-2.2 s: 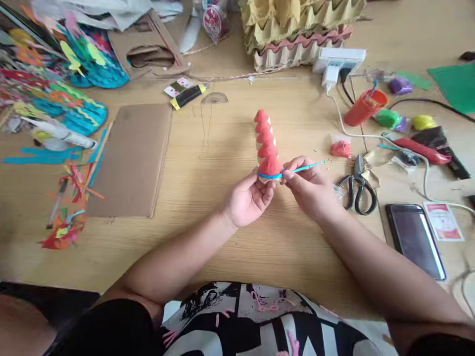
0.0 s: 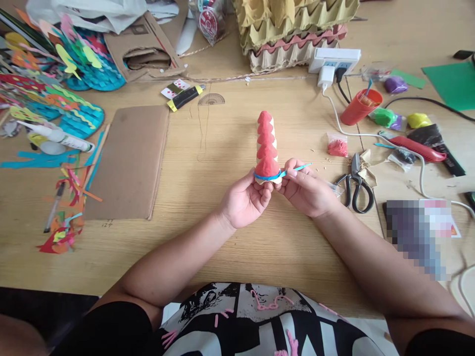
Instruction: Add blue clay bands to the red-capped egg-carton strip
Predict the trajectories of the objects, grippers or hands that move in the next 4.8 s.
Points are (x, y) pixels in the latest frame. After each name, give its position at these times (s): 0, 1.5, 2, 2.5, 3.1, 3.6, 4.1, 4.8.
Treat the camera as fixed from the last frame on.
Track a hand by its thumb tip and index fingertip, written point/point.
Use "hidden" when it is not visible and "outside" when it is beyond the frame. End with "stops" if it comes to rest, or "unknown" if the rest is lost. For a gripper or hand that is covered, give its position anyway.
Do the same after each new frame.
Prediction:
red-capped egg-carton strip: (266, 148) (268, 149) (255, 143) (246, 131) stops
thin blue sculpting tool: (294, 170) (294, 171) (305, 167) (299, 177) stops
left hand: (255, 171)/(268, 167) (256, 171)/(269, 168) (262, 166)/(265, 173) (263, 173)/(270, 179) (264, 174)/(268, 188) (265, 174)/(264, 192) stops
right hand: (289, 169)/(290, 174) (289, 169)/(291, 175) (290, 167)/(299, 169) (276, 180)/(284, 181) stops

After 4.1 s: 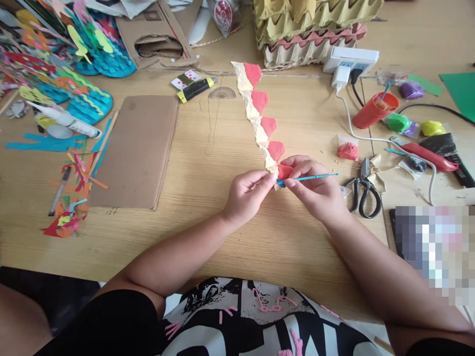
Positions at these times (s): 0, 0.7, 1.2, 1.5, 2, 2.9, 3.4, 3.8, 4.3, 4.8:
red-capped egg-carton strip: (263, 127) (264, 126) (265, 126) (266, 125) (257, 130) (258, 127) (257, 129) (259, 132) (262, 132) (266, 139)
left hand: (276, 173)/(272, 192) (276, 175)/(271, 194) (278, 177)/(268, 196) (279, 178)/(268, 198) (269, 170)/(273, 178) (270, 171)/(275, 178) (271, 169)/(274, 176) (270, 167)/(273, 177) (270, 166)/(271, 175) (267, 162)/(276, 166)

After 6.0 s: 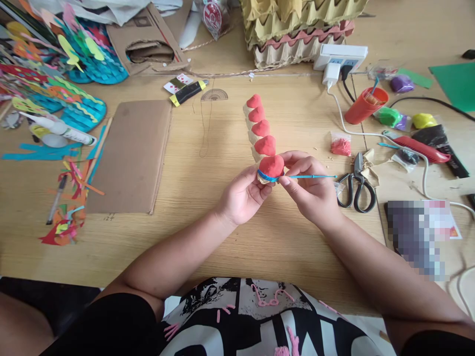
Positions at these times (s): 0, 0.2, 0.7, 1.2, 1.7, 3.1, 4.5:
red-capped egg-carton strip: (262, 138) (263, 140) (268, 141) (272, 143) (276, 146) (269, 137) (275, 136)
thin blue sculpting tool: (307, 177) (308, 177) (307, 178) (309, 176) (309, 177) (307, 184) (309, 187)
left hand: (260, 165)/(270, 163) (258, 164)/(266, 161) (258, 165)/(268, 157) (259, 166)/(268, 161) (259, 167)/(271, 155) (253, 164)/(260, 166) (260, 164)/(262, 179)
right hand: (280, 179)/(287, 179) (280, 182)/(288, 181) (282, 183)/(288, 183) (281, 182)/(289, 181) (282, 186)/(290, 183) (283, 171)/(279, 183) (287, 175)/(289, 191)

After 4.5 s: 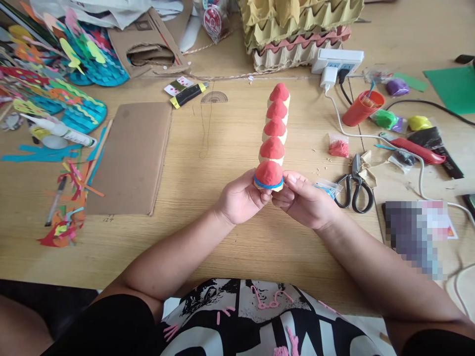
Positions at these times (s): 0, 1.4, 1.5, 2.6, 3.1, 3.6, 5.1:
red-capped egg-carton strip: (275, 137) (272, 138) (272, 138) (271, 129) (274, 125) (277, 121) (276, 126)
left hand: (260, 165)/(262, 180) (261, 168)/(261, 179) (261, 167)/(260, 180) (264, 170)/(266, 187) (271, 177)/(278, 180) (272, 179)/(279, 185) (268, 172)/(275, 183)
right hand: (286, 175)/(289, 192) (279, 185)/(275, 184) (280, 186)/(275, 183) (293, 163)/(290, 190) (290, 160)/(292, 189) (294, 162)/(289, 188) (290, 159)/(291, 186)

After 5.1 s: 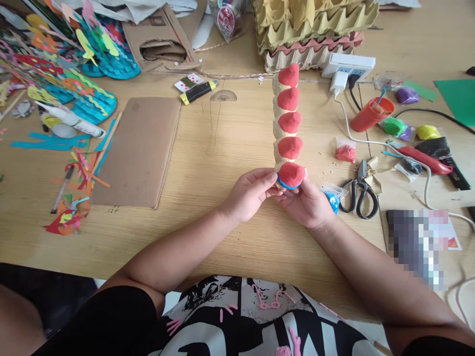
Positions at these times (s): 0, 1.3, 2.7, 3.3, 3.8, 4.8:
red-capped egg-carton strip: (287, 128) (286, 134) (287, 135) (288, 134) (289, 135) (277, 139)
left hand: (277, 172)/(282, 184) (279, 172)/(281, 179) (281, 174)/(281, 181) (283, 176)/(282, 186) (277, 169)/(280, 181) (267, 161)/(273, 168)
right hand: (298, 161)/(298, 188) (303, 158)/(298, 186) (303, 164)/(295, 188) (302, 163)/(294, 188) (304, 165)/(294, 188) (288, 180)/(281, 186)

